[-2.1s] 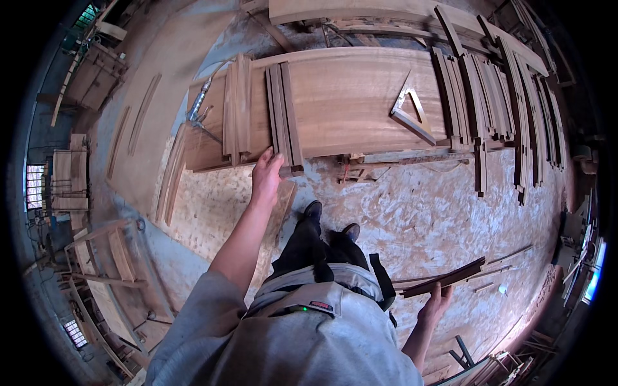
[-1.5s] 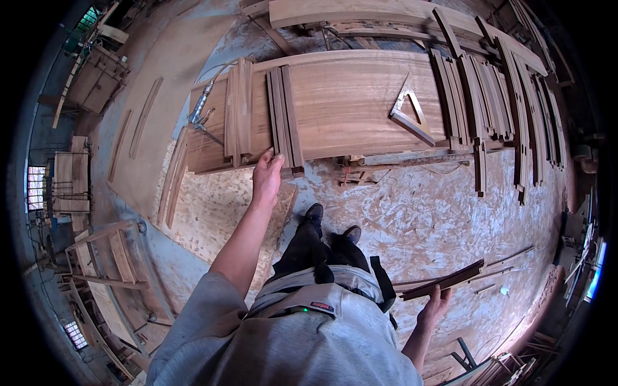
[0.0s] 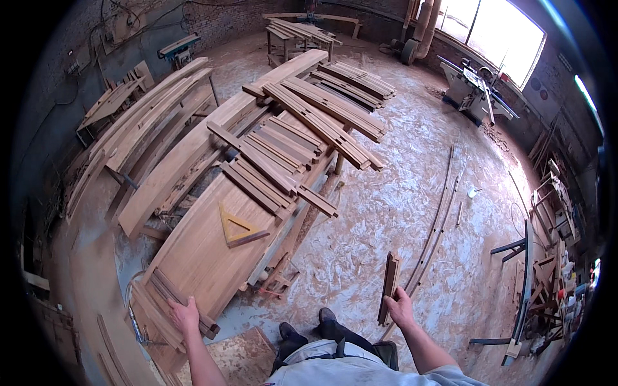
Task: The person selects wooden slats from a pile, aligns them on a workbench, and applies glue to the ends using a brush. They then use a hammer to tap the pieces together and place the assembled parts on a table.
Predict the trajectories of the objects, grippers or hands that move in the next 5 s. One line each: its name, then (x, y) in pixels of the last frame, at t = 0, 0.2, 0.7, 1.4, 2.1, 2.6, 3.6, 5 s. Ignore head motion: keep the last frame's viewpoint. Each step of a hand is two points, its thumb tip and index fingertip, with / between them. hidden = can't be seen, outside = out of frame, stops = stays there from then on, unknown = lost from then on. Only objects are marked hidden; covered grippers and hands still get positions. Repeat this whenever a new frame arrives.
short light grooved wooden slat: (388, 289) (390, 286) (388, 284) (387, 291) (415, 292) (433, 312) (460, 245) (439, 119)
left hand: (191, 299)/(167, 299) (191, 298)/(167, 297) (189, 299)/(165, 295) (188, 299)/(166, 294) (179, 298)/(156, 295) (346, 222)/(335, 213) (423, 138)/(419, 135) (386, 68)/(381, 69)
right hand: (386, 297)/(388, 292) (387, 296)/(388, 290) (385, 294)/(386, 286) (383, 301)/(385, 294) (411, 301)/(413, 297) (431, 319)/(431, 314) (456, 250)/(456, 256) (439, 119)/(440, 122)

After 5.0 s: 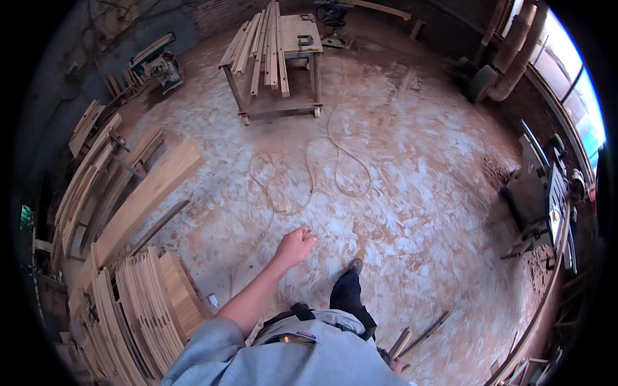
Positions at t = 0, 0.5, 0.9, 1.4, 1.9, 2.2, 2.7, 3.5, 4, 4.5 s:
short light grooved wooden slat: (395, 351) (450, 253) (441, 226) (435, 191) (431, 189) (430, 191) (428, 186) (425, 187) stops
left hand: (312, 240)/(308, 230) (309, 162)/(308, 166) (288, 108)/(288, 114) (290, 105)/(283, 110) (293, 105)/(282, 104) (293, 105)/(283, 104) (291, 105)/(279, 106) (292, 104)/(280, 105) (290, 107)/(280, 109) (287, 104)/(285, 107)
right hand: (388, 357)/(389, 357) (448, 252)/(448, 252) (437, 229)/(437, 231) (432, 196)/(432, 197) (428, 195)/(431, 196) (428, 196)/(429, 199) (425, 192)/(427, 194) (422, 193)/(424, 194) stops

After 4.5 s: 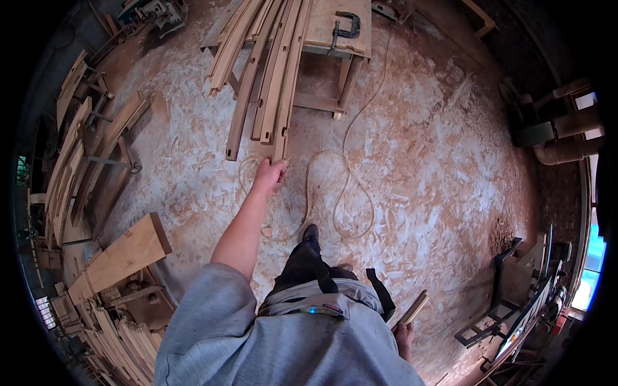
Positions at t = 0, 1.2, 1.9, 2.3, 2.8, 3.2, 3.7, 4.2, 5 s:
short light grooved wooden slat: (407, 317) (410, 316) (409, 312) (409, 310) (415, 304) (418, 305) (417, 310) (421, 306) (426, 287)
long light wooden rail with mortises: (293, 69) (296, 33) (298, 22) (295, 22) (297, 28) (290, 32) (286, 56) (289, 47) (285, 47)
left hand: (286, 162)/(282, 161) (290, 157)/(284, 139) (290, 155)/(286, 137) (289, 165)/(279, 148) (293, 169)/(288, 167) (282, 141)/(283, 144) (270, 141)/(276, 142) (276, 141)/(276, 141) (277, 163)/(278, 162)
right hand: (401, 322)/(401, 325) (403, 321)/(405, 322) (405, 316)/(402, 319) (404, 315)/(402, 319) (407, 309)/(404, 313) (411, 311)/(407, 316) (410, 317)/(411, 320) (413, 314)/(415, 315) (420, 293)/(417, 297)

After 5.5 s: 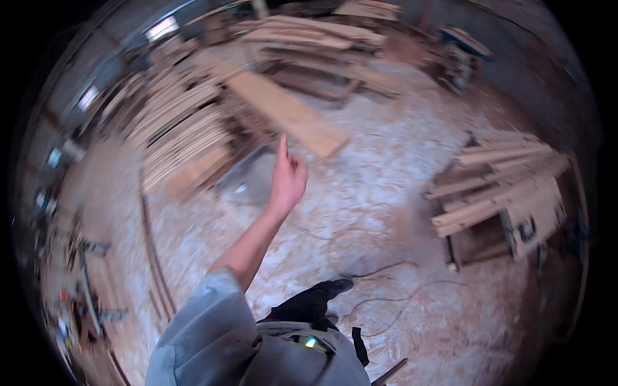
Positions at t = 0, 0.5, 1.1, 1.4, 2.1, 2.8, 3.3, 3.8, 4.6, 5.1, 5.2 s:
short light grooved wooden slat: (384, 377) (393, 346) (232, 269) (150, 210) (114, 167) (110, 151) (109, 130) (112, 124) (128, 96) stops
left hand: (303, 165)/(283, 140) (225, 265)/(227, 256) (50, 252)/(48, 242) unknown
right hand: (379, 381)/(380, 383) (388, 354)/(393, 354) (257, 287)/(258, 278) (169, 224)/(170, 213) (124, 175)/(125, 170) (117, 156)/(119, 153) (115, 135)/(117, 131) (117, 129)/(120, 126) (132, 104)/(136, 100) (132, 107)/(135, 106) (131, 107)/(135, 106)

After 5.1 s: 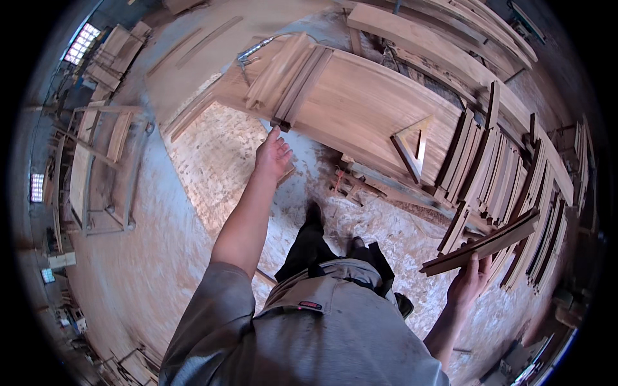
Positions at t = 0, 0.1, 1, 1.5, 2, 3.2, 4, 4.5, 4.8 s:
short light grooved wooden slat: (482, 246) (473, 245) (435, 231) (437, 228) (427, 201) (320, 94) (334, 101) (317, 96) (313, 89)
short dark wooden slat with tenons: (307, 87) (307, 87) (306, 106) (309, 106) (315, 99) (241, 106) (399, 196) (458, 330) (439, 343)
left hand: (277, 128)/(283, 137) (281, 124)/(287, 131) (299, 152)/(284, 141) (300, 156)/(289, 142) (310, 142)/(298, 139) (241, 173)/(247, 166) (347, 232)/(348, 218) (298, 132)/(294, 127) (297, 125)/(286, 117)
right hand: (476, 254)/(481, 241) (467, 256)/(471, 243) (434, 246)/(439, 236) (435, 244)/(440, 234) (423, 224)/(430, 211) (324, 92)/(329, 98) (387, 200)/(384, 187) (467, 336)/(469, 326) (450, 350)/(451, 342)

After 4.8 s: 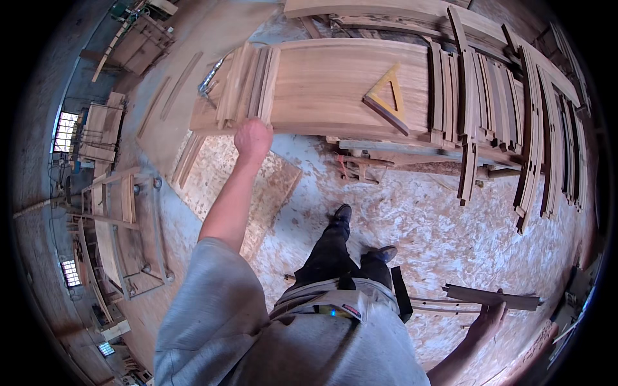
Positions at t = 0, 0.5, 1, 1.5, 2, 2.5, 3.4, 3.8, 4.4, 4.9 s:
short dark wooden slat with tenons: (492, 298) (486, 276) (484, 277) (480, 277) (485, 271) (481, 280) (528, 299) (549, 298) (586, 257) (597, 198)
short dark wooden slat with tenons: (259, 86) (259, 86) (255, 94) (253, 98) (250, 82) (258, 84) hidden hidden hidden hidden
left hand: (269, 128)/(257, 125) (276, 126)/(266, 114) (252, 116)/(256, 116) (243, 117)/(257, 116) (235, 86)/(256, 90) (254, 112)/(252, 111) (523, 306)/(527, 289) (550, 293)/(553, 284) (588, 250)/(588, 248) unknown
right hand: (507, 302)/(507, 292) (500, 281)/(502, 270) (498, 282)/(500, 271) (495, 282)/(497, 271) (501, 277)/(499, 266) (498, 286)/(495, 277) (529, 314)/(529, 308) (546, 311)/(547, 304) (543, 320)/(543, 317) (575, 271)/(575, 270)

